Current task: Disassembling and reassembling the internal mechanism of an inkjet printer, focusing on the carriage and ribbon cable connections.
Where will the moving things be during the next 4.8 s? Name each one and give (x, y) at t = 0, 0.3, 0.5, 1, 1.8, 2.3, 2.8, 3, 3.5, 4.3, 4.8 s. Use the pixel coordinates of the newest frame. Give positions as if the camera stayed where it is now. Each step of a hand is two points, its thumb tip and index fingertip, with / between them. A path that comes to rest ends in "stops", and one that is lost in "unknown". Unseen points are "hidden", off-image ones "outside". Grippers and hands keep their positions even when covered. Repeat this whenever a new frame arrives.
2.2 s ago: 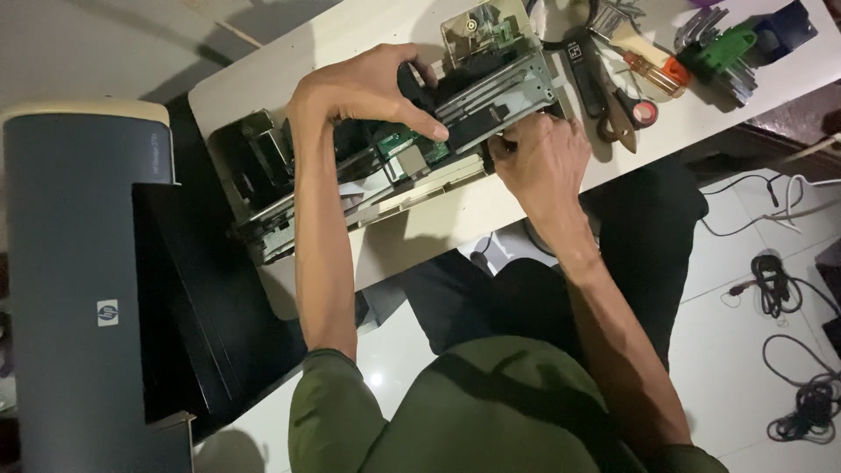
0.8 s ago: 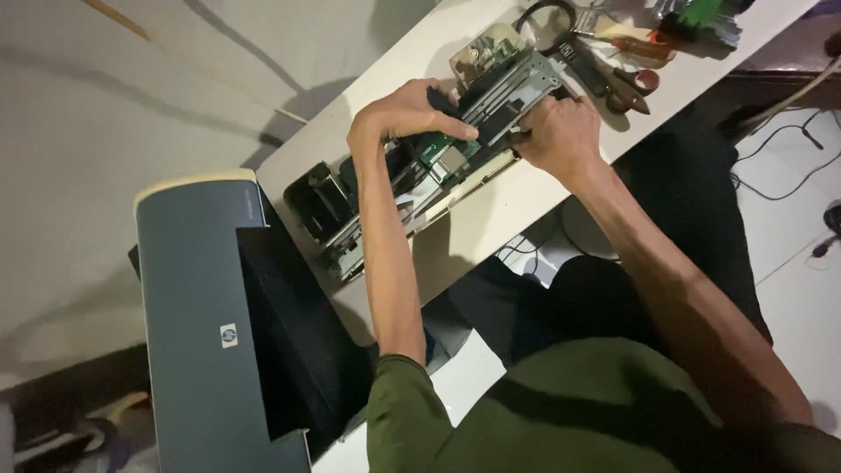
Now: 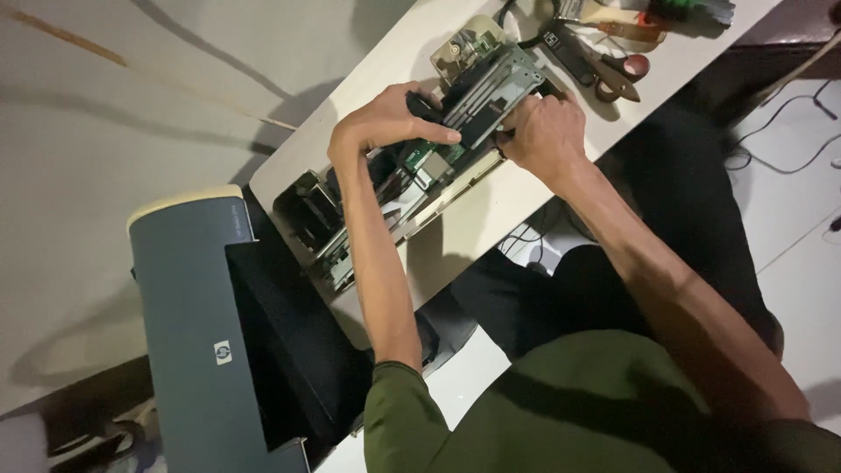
right hand: (508, 135)/(508, 135) (512, 135)/(519, 136) (514, 144)/(518, 140) (512, 145)/(517, 150) (521, 142)/(534, 154) (518, 135)/(533, 152) (519, 136)/(532, 150) (515, 139)/(529, 148) (521, 143)/(525, 151) (517, 139)/(534, 155) (521, 141)/(532, 154)

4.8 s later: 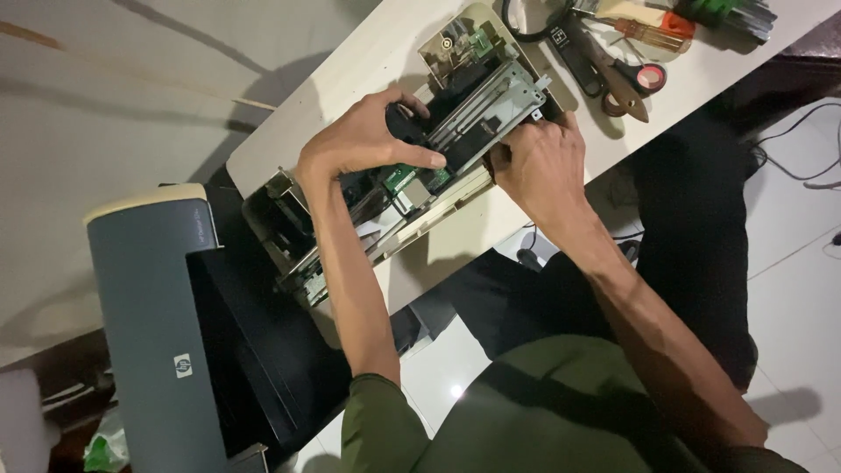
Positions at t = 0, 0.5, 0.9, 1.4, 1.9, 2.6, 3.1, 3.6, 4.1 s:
left hand: (440, 160)/(428, 115) (439, 159)/(427, 116) (439, 159)/(427, 116) (441, 162)/(416, 92) (441, 161)/(427, 114) (439, 161)/(428, 115) (440, 161)/(427, 116) (436, 158)/(426, 123) (437, 161)/(432, 121)
right hand: (513, 154)/(523, 171) (498, 149)/(512, 158) (505, 150)/(520, 166) (513, 152)/(521, 168) (514, 151)/(520, 168) (513, 152)/(522, 165) (507, 153)/(518, 166) (501, 146)/(509, 153) (494, 147)/(506, 145)

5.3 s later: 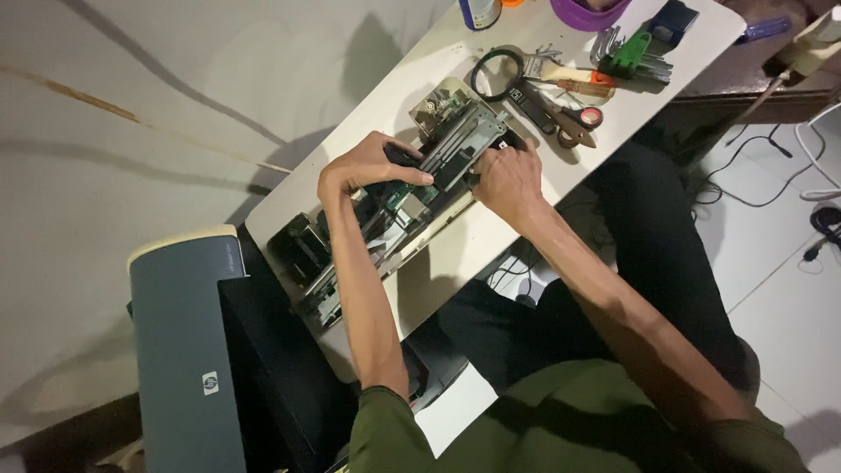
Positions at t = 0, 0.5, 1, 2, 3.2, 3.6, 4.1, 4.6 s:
left hand: (430, 177)/(425, 157) (433, 175)/(426, 156) (435, 176)/(429, 154) (433, 175)/(428, 154) (435, 176)/(428, 154) (436, 177)/(427, 154) (434, 177)/(430, 155) (440, 187)/(439, 168)

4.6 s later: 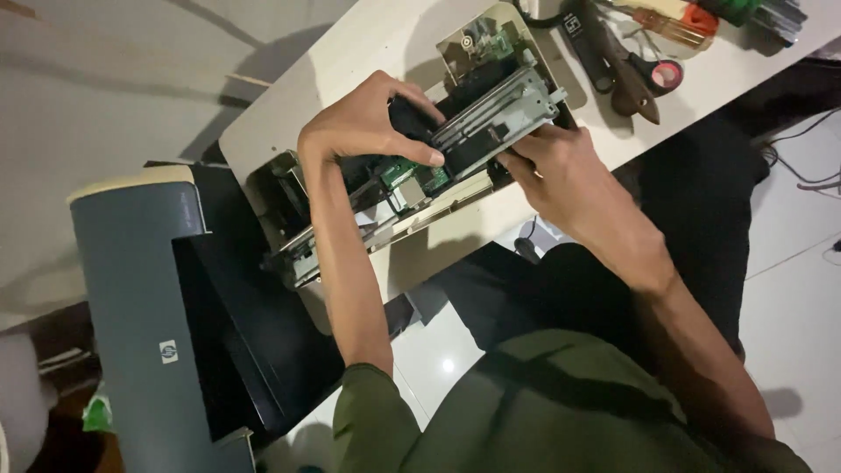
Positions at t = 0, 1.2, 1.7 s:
right hand: (504, 157)/(504, 157) (585, 163)/(577, 148) (578, 159)/(581, 147)

